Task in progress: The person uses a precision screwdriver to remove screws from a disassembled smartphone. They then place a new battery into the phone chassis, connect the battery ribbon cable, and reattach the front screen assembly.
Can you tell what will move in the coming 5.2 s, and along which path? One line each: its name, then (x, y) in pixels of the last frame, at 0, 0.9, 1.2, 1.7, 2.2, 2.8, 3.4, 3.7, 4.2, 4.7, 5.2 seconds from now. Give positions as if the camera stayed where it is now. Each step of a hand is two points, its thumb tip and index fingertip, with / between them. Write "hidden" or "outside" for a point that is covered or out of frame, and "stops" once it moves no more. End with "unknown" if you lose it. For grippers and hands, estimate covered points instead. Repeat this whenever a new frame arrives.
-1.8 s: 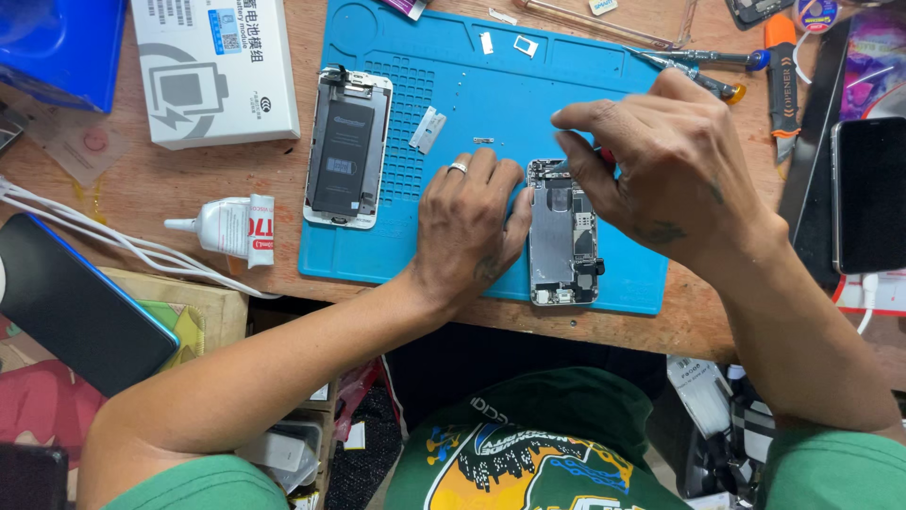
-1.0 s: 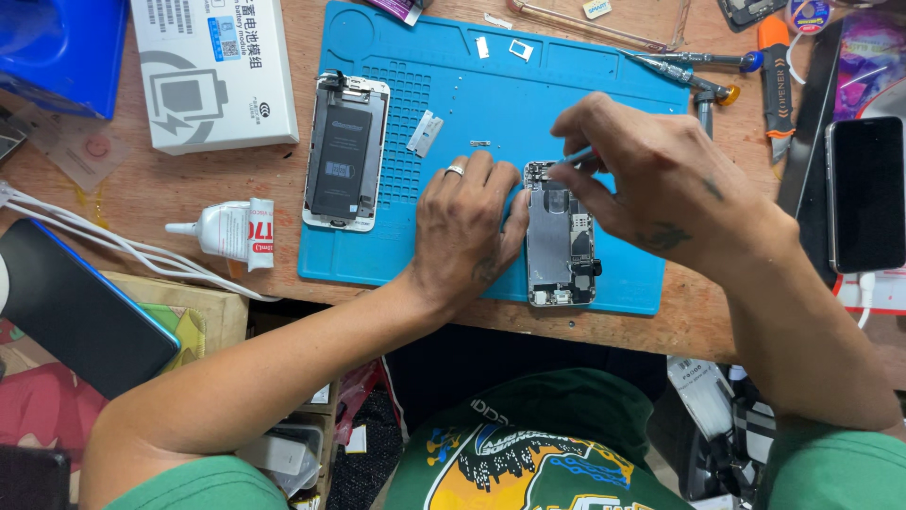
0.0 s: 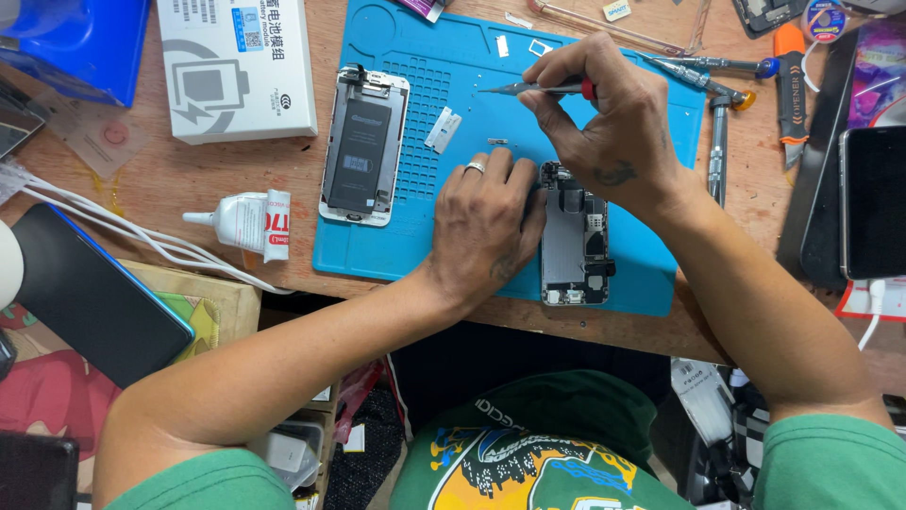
precision screwdriver with red cap: (545, 89) (667, 147) (666, 161) (647, 168) (636, 170) (594, 148) (610, 134) (602, 140) (601, 145) (542, 90) (541, 85)
left hand: (541, 195)/(522, 192) (532, 210)/(532, 196) (528, 209)/(536, 190) (531, 212)/(534, 196) (532, 215)/(534, 194) (530, 211)/(532, 199) stops
right hand: (526, 95)/(555, 88) (655, 148)/(701, 131) (647, 162)/(685, 143) (625, 177)/(656, 155) (618, 178)/(649, 158) (577, 164)/(583, 112) (589, 146)/(593, 115) (582, 157)/(591, 118) (567, 161)/(590, 120) (522, 96)/(549, 86) (524, 92)/(543, 78)

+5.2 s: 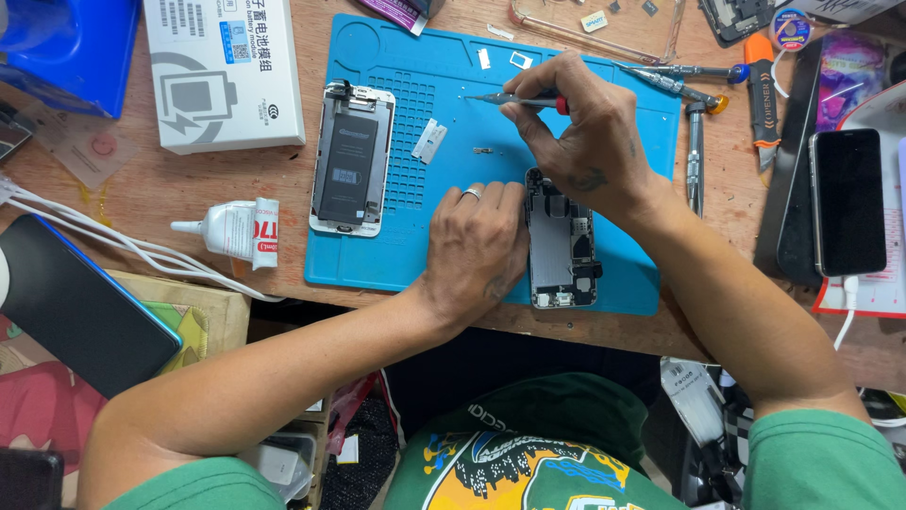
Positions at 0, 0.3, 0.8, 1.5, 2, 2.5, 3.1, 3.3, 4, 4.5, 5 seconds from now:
precision screwdriver with red cap: (521, 101) (523, 99) (609, 133) (595, 151) (587, 160) (591, 144) (588, 149) (577, 148) (572, 147) (582, 144) (599, 140)
left hand: (514, 217)/(512, 216) (514, 219)/(512, 214) (514, 220)/(511, 215) (517, 221)/(514, 213) (514, 218)/(509, 217) (512, 216)/(512, 213) (514, 219)/(512, 212) (514, 220)/(515, 210) (510, 216)/(510, 215) (512, 218)/(512, 213) (516, 183)/(511, 156)
right hand: (505, 107)/(523, 94) (508, 107)/(529, 89) (592, 139)/(612, 119) (576, 164)/(591, 141) (567, 174)/(569, 147) (535, 144)/(557, 124) (541, 153)/(553, 136) (556, 146)/(561, 123) (550, 169)/(566, 122) (562, 155)/(577, 118) (576, 150)/(598, 108)

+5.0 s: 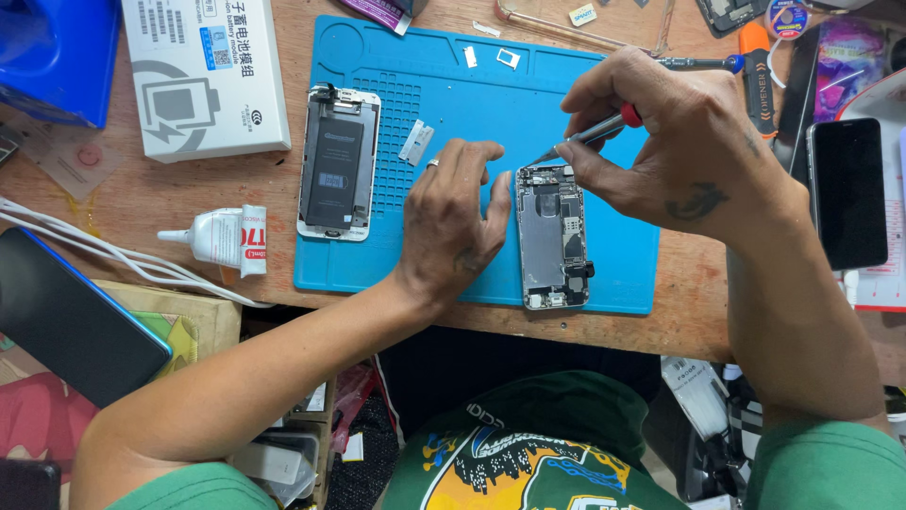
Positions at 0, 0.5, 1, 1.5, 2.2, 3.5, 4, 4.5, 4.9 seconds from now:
precision screwdriver with red cap: (583, 137) (578, 136) (577, 112) (504, 90) (586, 115) (586, 156) (569, 152) (557, 149) (573, 145)
left hand: (504, 182)/(497, 155) (514, 179)/(501, 170) (513, 184)/(501, 187) (513, 187)/(499, 188) (509, 189)/(495, 193) stops
right hand: (560, 148)/(580, 104) (557, 155)/(571, 112) (553, 119)/(580, 100) (497, 99)/(514, 88) (572, 117)/(599, 98) (567, 165)/(585, 143) (527, 161)/(540, 127) (531, 156)/(538, 116) (550, 153)/(565, 113)

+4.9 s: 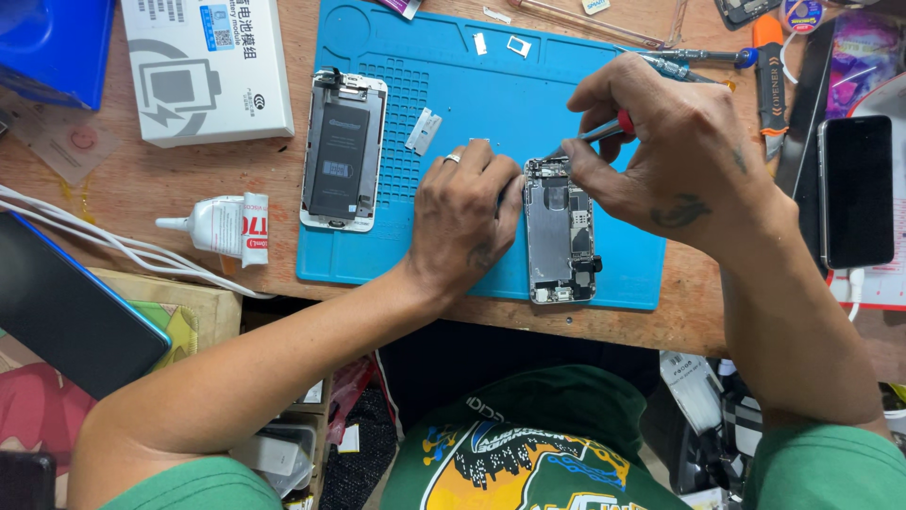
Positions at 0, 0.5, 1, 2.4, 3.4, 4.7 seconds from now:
precision screwdriver with red cap: (592, 136) (639, 144) (628, 154) (648, 145) (627, 166) (623, 159)
left hand: (522, 181)/(508, 186) (518, 172)/(513, 166) (514, 178)/(507, 180) (516, 183)/(507, 188) stops
right hand: (568, 144)/(585, 102) (621, 138)/(649, 111) (610, 147)/(642, 125) (632, 141)/(660, 120) (603, 167)/(617, 129) (605, 164)/(621, 121)

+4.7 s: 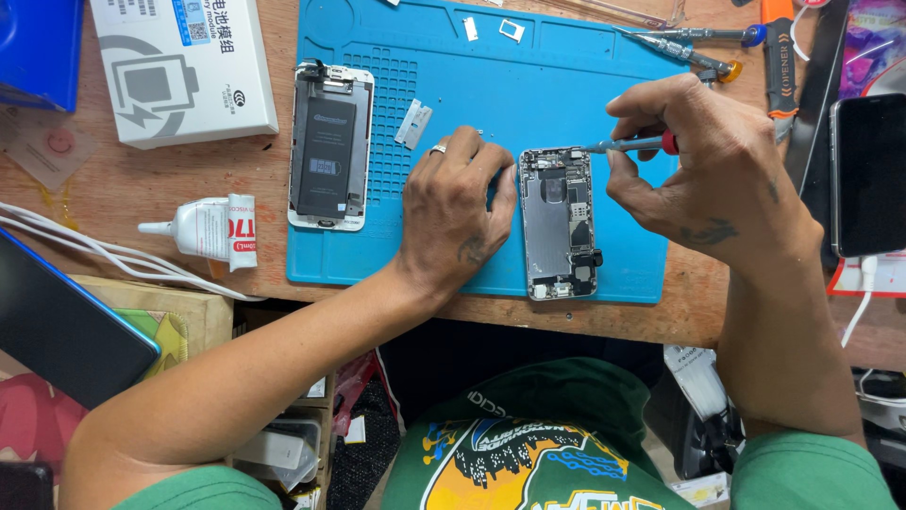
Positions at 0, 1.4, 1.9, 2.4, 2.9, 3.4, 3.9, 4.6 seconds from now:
precision screwdriver with red cap: (627, 144) (627, 128) (630, 129) (628, 129) (655, 117) (611, 141) (601, 147) (613, 132)
right hand: (608, 149)/(625, 103) (591, 132)/(614, 97) (591, 122)/(617, 104) (586, 141)/(632, 102) (632, 112)/(672, 95) (589, 147)/(626, 117) (579, 157)/(615, 134) (594, 130)/(628, 99)

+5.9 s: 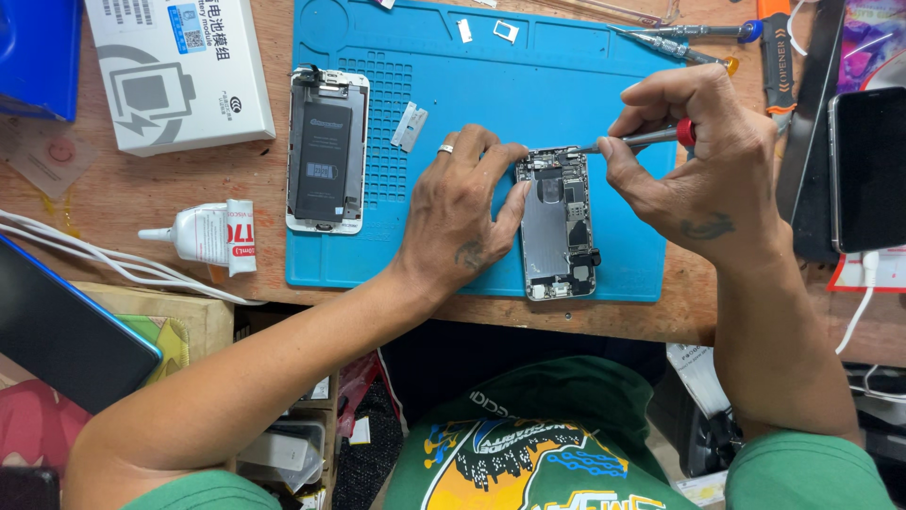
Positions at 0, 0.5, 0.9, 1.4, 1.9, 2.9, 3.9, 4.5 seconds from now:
precision screwdriver with red cap: (637, 140) (626, 142) (602, 128) (617, 134) (642, 92) (624, 98) (608, 90) (616, 84)
left hand: (527, 189)/(520, 157) (525, 189)/(518, 157) (524, 188)/(518, 155) (524, 186)/(518, 155) (464, 103)/(467, 96) (473, 132)/(462, 139) (532, 158)/(543, 156) (528, 161)/(541, 148)
right hand: (604, 135)/(641, 98) (581, 140)/(621, 99) (560, 130)/(588, 88) (569, 136)/(605, 102) (623, 102)/(661, 77) (607, 102)/(637, 84) (611, 103)/(627, 88) (618, 97)/(631, 87)

